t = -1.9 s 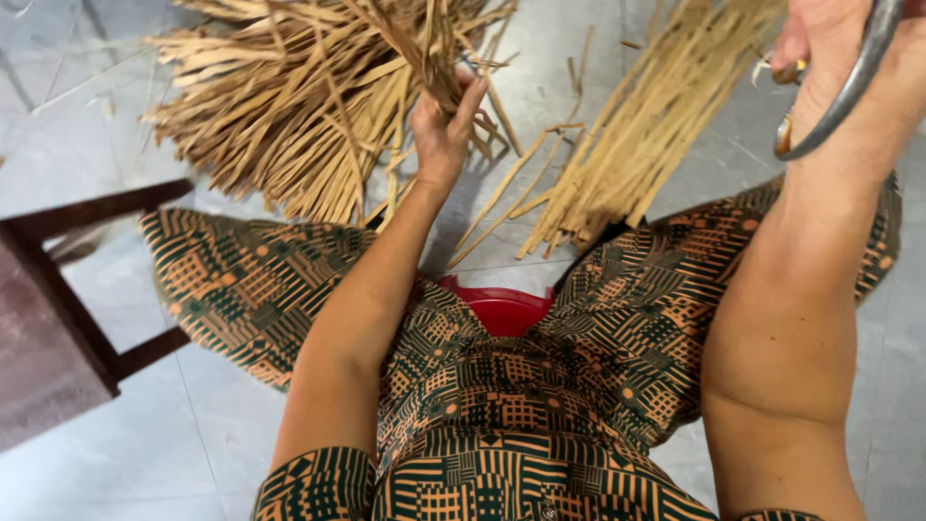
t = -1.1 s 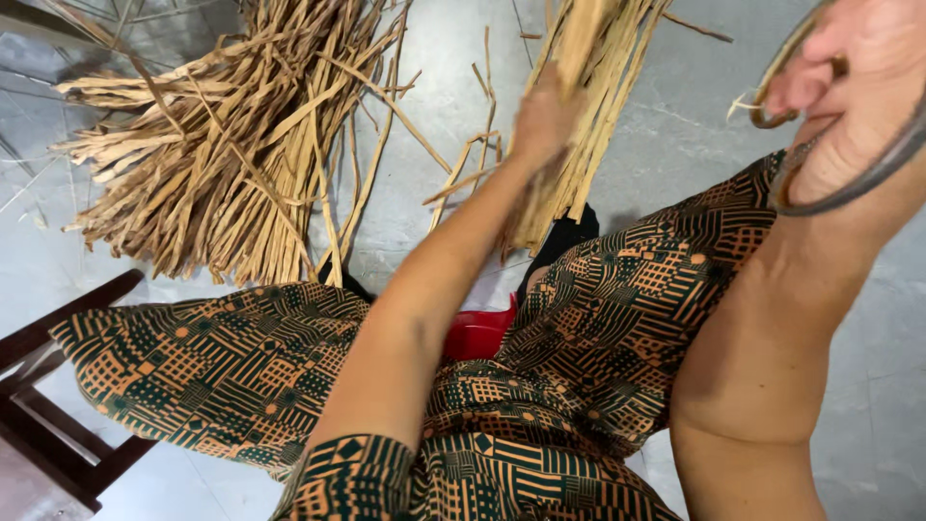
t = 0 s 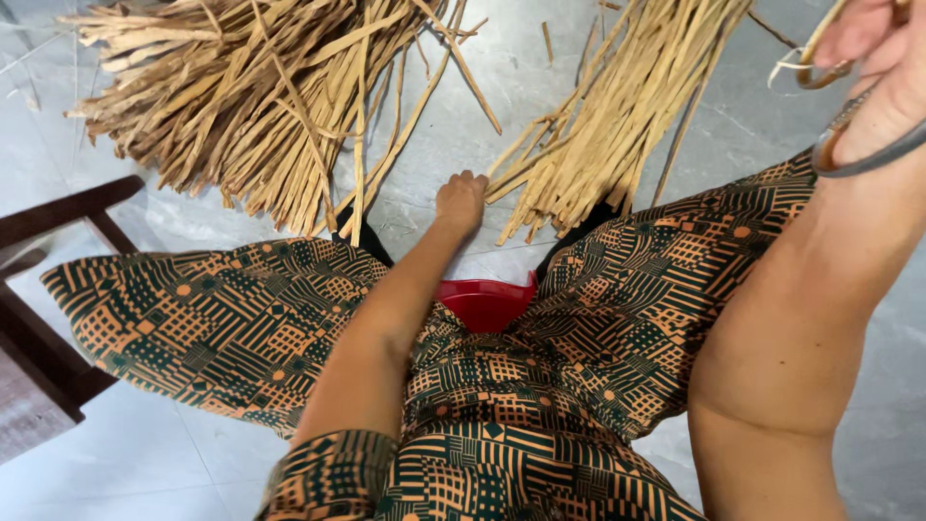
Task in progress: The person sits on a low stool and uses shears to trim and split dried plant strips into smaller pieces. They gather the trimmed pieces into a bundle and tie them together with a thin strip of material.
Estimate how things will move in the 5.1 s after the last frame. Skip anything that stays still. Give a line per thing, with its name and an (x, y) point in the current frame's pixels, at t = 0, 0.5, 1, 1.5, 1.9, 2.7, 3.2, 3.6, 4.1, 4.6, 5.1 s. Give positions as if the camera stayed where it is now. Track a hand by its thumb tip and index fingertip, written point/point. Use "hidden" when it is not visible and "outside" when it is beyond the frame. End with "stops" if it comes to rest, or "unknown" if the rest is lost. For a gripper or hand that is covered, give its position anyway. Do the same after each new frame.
metal shears: (861, 101) (873, 84) (873, 76) (865, 78) (841, 68) (829, 83) (828, 87) (857, 85) (908, 44) outside (499, 116)
few dried plant strips: (532, 159) (507, 183) (594, 104) hidden hidden hidden hidden hidden hidden hidden hidden
thin bent dried strip: (517, 145) (517, 145) (517, 145) (488, 159) (390, 138) hidden hidden hidden hidden hidden hidden
bundle of dried plant strips: hidden hidden hidden hidden hidden (409, 126) (432, 138) (494, 219) (422, 79) (345, 101) (331, 49)
left hand: (476, 194)/(478, 191) (447, 226)/(445, 219) (534, 172)/(535, 137) (448, 209)/(444, 198) (394, 168)/(383, 155) (384, 193)/(365, 174) (438, 183)/(432, 177) (512, 230)/(514, 227) (449, 145)/(442, 103) (403, 105)/(405, 100) (386, 53)/(406, 29)
right hand: (925, 32)/(859, 54) outside/(870, 35) outside/(872, 29) (908, 8)/(858, 27) (863, 5)/(821, 29) (857, 6)/(822, 37) outside outside outside outside (466, 170)/(483, 78)

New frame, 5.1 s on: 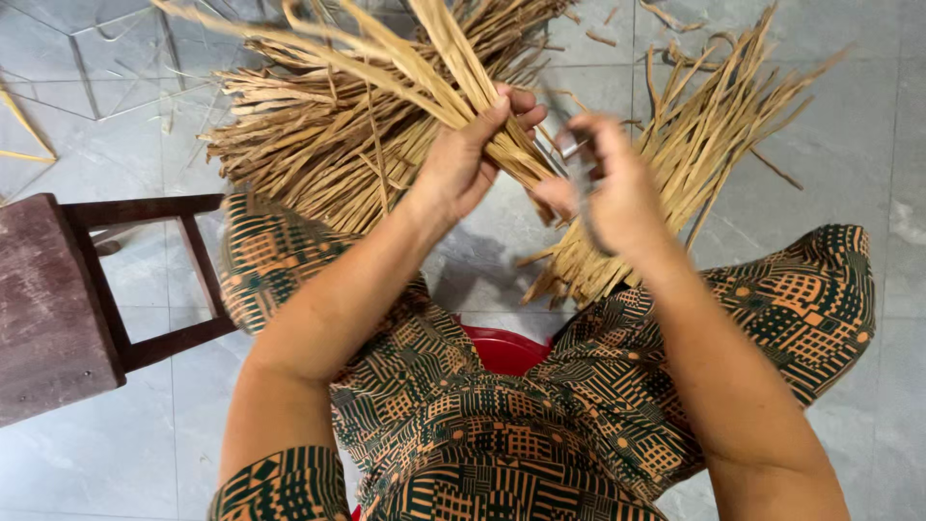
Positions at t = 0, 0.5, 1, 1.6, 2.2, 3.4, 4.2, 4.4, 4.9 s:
metal shears: (570, 151) (508, 219) (500, 279) (562, 146) (529, 152) (626, 114) (639, 117) (691, 87) (689, 75)
bundle of dried plant strips: (463, 94) (427, 87) (375, 100) (422, 83) (465, 126) (464, 107) (459, 111) (461, 116) (466, 126)
left hand: (499, 102)/(513, 92) (421, 33)/(444, 39) outside (456, 61)/(445, 34) (491, 116)/(507, 56) (489, 104)/(508, 107) (489, 109)/(517, 111) (490, 121)/(521, 126) (494, 129)/(520, 134)
right hand: (538, 185)/(564, 125) (486, 242)/(500, 220) (482, 308)/(490, 275) (545, 188)/(575, 129) (526, 190)/(541, 126) (578, 158)/(607, 109) (583, 152)/(618, 113) (631, 125)/(662, 83) (633, 113)/(660, 83)

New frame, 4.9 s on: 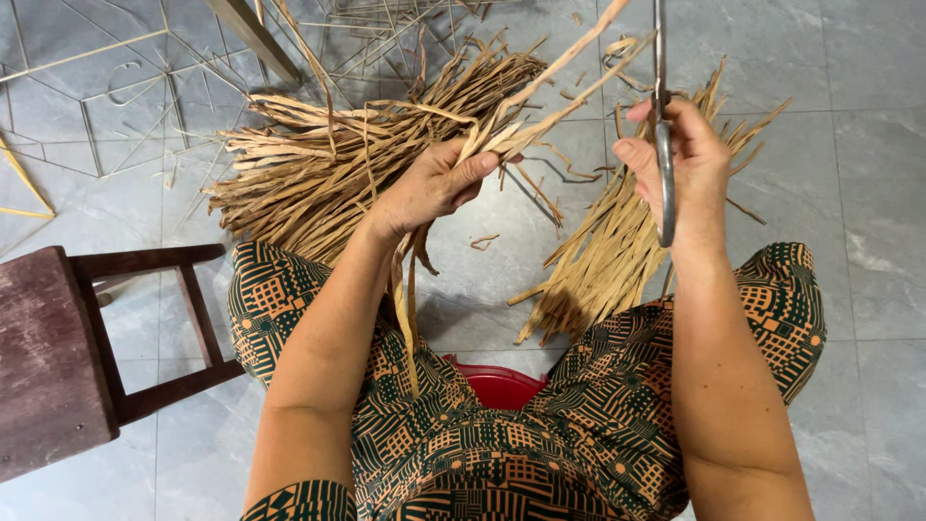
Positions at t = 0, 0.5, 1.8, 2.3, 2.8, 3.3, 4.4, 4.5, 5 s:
metal shears: (661, 109) (629, 132) (760, 156) (880, 185) (805, 181) (775, 166) (811, 132) (810, 130) (823, 120)
bundle of dried plant strips: (466, 156) (448, 139) (589, 185) (614, 216) hidden hidden hidden hidden hidden
bundle of dried plant strips: hidden hidden hidden hidden hidden (421, 205) (449, 160) (441, 157) (436, 142)
left hand: (493, 157)/(515, 162) (473, 110)/(483, 121) (600, 219)/(594, 197) (609, 269)/(599, 234) (463, 213)/(461, 193) (404, 230)/(392, 215) (437, 206)/(434, 200) (443, 203)/(441, 192) (463, 156)/(459, 139)
right hand: (616, 142)/(637, 116) (579, 162)/(601, 128) (780, 117)/(764, 109) outside/(897, 148) (856, 160)/(826, 151) (810, 142)/(788, 136) (855, 106)/(813, 107) (858, 100)/(811, 108) (852, 96)/(806, 102)

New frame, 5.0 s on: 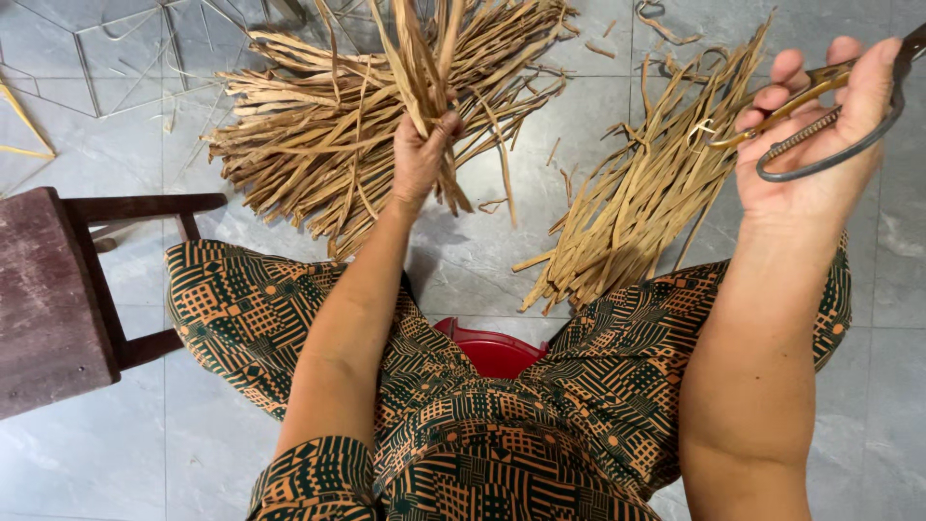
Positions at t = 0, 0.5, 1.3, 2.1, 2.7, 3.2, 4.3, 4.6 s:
metal shears: (854, 94) (855, 90) (663, 93) (661, 96) (581, 126) (502, 217) (707, 111) (719, 104)
bundle of dried plant strips: (427, 101) (455, 114) (386, 66) (402, 69) (398, 75) (395, 80) (458, 103) (456, 109)
left hand: (455, 118)/(452, 99) (477, 143)/(480, 141) outside outside (314, 0)/outside outside/(390, 2) (487, 124)/(491, 127) (482, 135)/(485, 127)
right hand: (892, 66)/(837, 72) (889, 66)/(835, 63) (635, 104)/(629, 94) (635, 99)/(638, 80) (537, 160)/(585, 114) (474, 230)/(487, 217) (649, 145)/(683, 99) (657, 137)/(693, 107)

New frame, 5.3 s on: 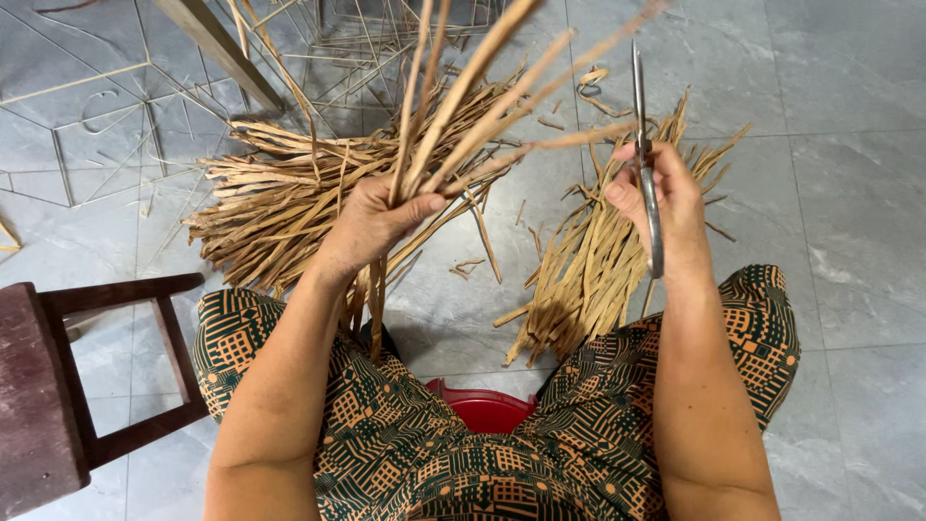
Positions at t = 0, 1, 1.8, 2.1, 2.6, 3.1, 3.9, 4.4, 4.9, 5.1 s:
metal shears: (644, 156) (704, 130) (691, 153) (678, 149) (670, 157) (659, 172) (643, 180) (642, 182) (648, 175) (707, 148)
bundle of dried plant strips: (412, 181) (460, 197) (449, 198) (469, 209) (469, 203) (466, 203) (463, 198) (462, 193) stops
left hand: (440, 204)/(445, 202) (467, 219)/(486, 227) (465, 210)/(468, 222) (480, 231)/(487, 225) (462, 207)/(445, 246) (473, 215)/(474, 203) (471, 212)/(467, 199) (467, 210)/(464, 196) (466, 207)/(462, 200) (462, 202)/(450, 205)
right hand: (606, 185)/(621, 156) (656, 168)/(676, 133) (642, 182)/(666, 154) (632, 185)/(659, 153) (627, 183)/(648, 160) (621, 212)/(647, 171) (606, 211)/(626, 186) (604, 210)/(625, 185) (612, 205)/(628, 184) (663, 172)/(674, 155)

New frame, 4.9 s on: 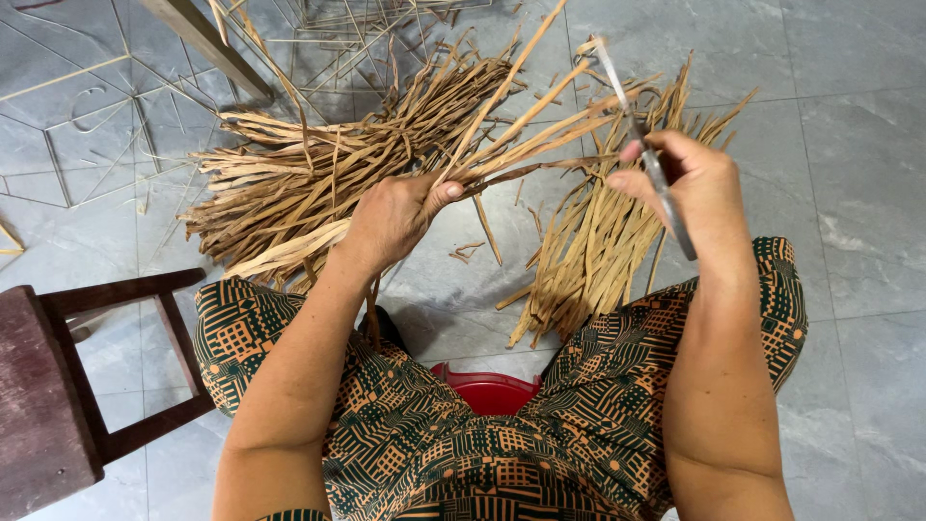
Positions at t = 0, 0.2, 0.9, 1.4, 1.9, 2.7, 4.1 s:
metal shears: (644, 148) (704, 115) (665, 132) (658, 152) (470, 224) (679, 173) (723, 157)
bundle of dried plant strips: (451, 177) (446, 176) (468, 199) (381, 157) (425, 198) (554, 206) hidden
left hand: (457, 192)/(455, 185) (453, 186)/(443, 190) (481, 222)/(476, 191) (393, 129)/(411, 137) (382, 109)/(410, 143) (572, 237)/(561, 219) (444, 234)/(431, 223)
right hand: (608, 180)/(624, 158) (659, 143)/(670, 124) (627, 164)/(642, 141) (607, 157)/(627, 133) (437, 260)/(454, 221) (713, 149)/(670, 142) (757, 140)/(728, 143)

